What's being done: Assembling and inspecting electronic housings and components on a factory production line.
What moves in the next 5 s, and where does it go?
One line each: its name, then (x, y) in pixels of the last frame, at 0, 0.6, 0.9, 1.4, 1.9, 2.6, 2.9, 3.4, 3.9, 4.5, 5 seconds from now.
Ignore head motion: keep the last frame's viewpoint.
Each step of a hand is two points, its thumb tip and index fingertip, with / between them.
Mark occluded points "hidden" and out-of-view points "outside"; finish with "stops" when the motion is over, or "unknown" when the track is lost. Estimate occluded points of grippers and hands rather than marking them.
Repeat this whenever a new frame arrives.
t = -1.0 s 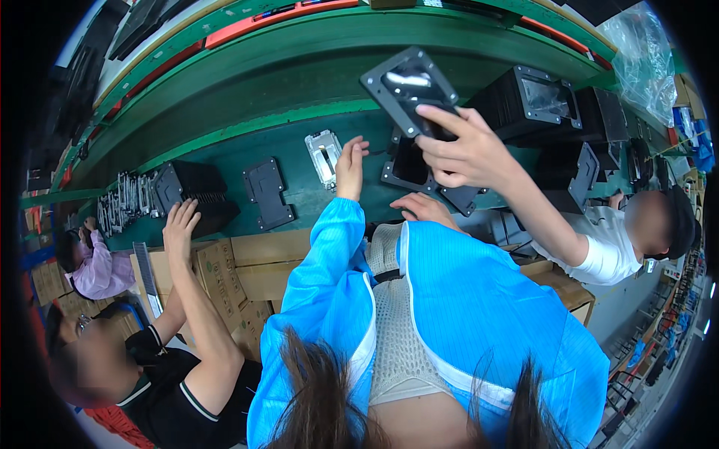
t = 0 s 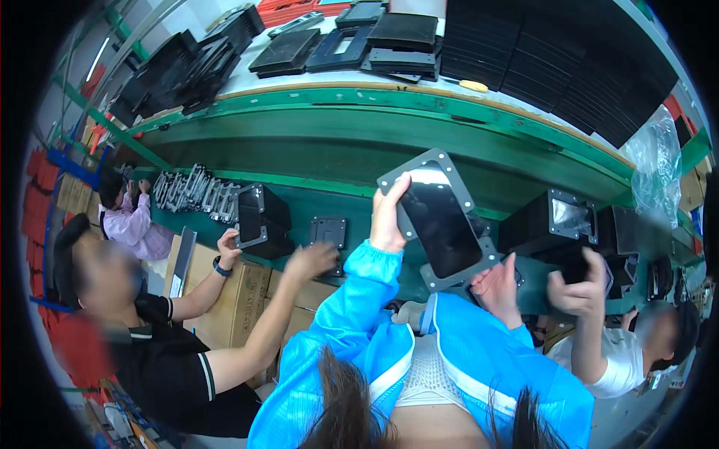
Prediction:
black tray with glossy screen: (438, 220) (365, 48) (348, 27) (354, 30) hidden hidden hidden hidden hidden hidden hidden
silver-backed phone screen: (454, 253) (454, 253) (454, 253) (454, 253) (454, 253) (466, 249) (466, 247) (463, 248) (467, 246) (488, 258) (461, 242)
left hand: (417, 179)/(423, 175) (323, 214)/(334, 197) (321, 245)/(327, 232) (334, 249)/(340, 238) (436, 270)/(429, 252) (442, 282)/(440, 256) (446, 268)/(443, 250) (436, 254)/(445, 250) unknown
right hand: (501, 259)/(480, 254) (400, 58)/(390, 76) (354, 23)/(353, 33) (335, 42)/(348, 26) (469, 247)/(496, 229) (448, 249)/(485, 243) (448, 246)/(491, 244) (447, 246)/(493, 238) (461, 243)/(471, 242) (502, 269)/(500, 263) (480, 253)/(480, 242)

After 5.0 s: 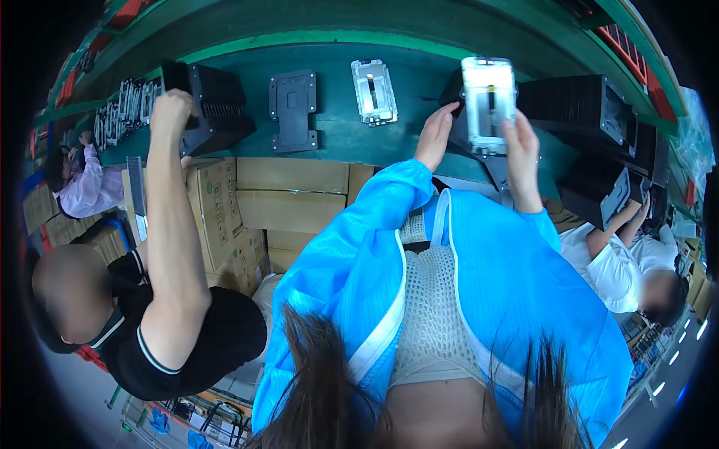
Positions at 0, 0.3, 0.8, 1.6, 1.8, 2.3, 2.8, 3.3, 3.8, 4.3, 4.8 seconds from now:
silver-backed phone screen: (489, 104) (435, 107) (372, 91) (376, 87) (376, 87) (376, 87) (376, 87) (376, 87) (376, 87) (376, 87) hidden
black notched plastic tray: (462, 112) (462, 112) (462, 112) (482, 109) (483, 112) (489, 111) (526, 156) stops
silver-backed phone screen: hidden hidden hidden hidden hidden hidden (474, 112) (474, 109) (479, 107) (517, 132) (410, 96)
left hand: (443, 112)/(452, 106) (412, 101)/(419, 94) (354, 86)/(353, 80) (446, 147)/(450, 117) (446, 147)/(448, 119) (445, 146)/(450, 120) (440, 148)/(446, 120) (447, 149)/(446, 120) (451, 148)/(450, 122) (451, 150)/(449, 123) (396, 96)/(395, 93)
right hand: (509, 121)/(506, 105) (458, 121)/(457, 104) (491, 148)/(498, 126) (455, 93)/(500, 78) (465, 102)/(498, 81) (456, 144)/(458, 119) (497, 173)/(512, 155) (463, 115)/(505, 98) (462, 113)/(506, 95) (526, 145)/(518, 136) (457, 129)/(458, 116)

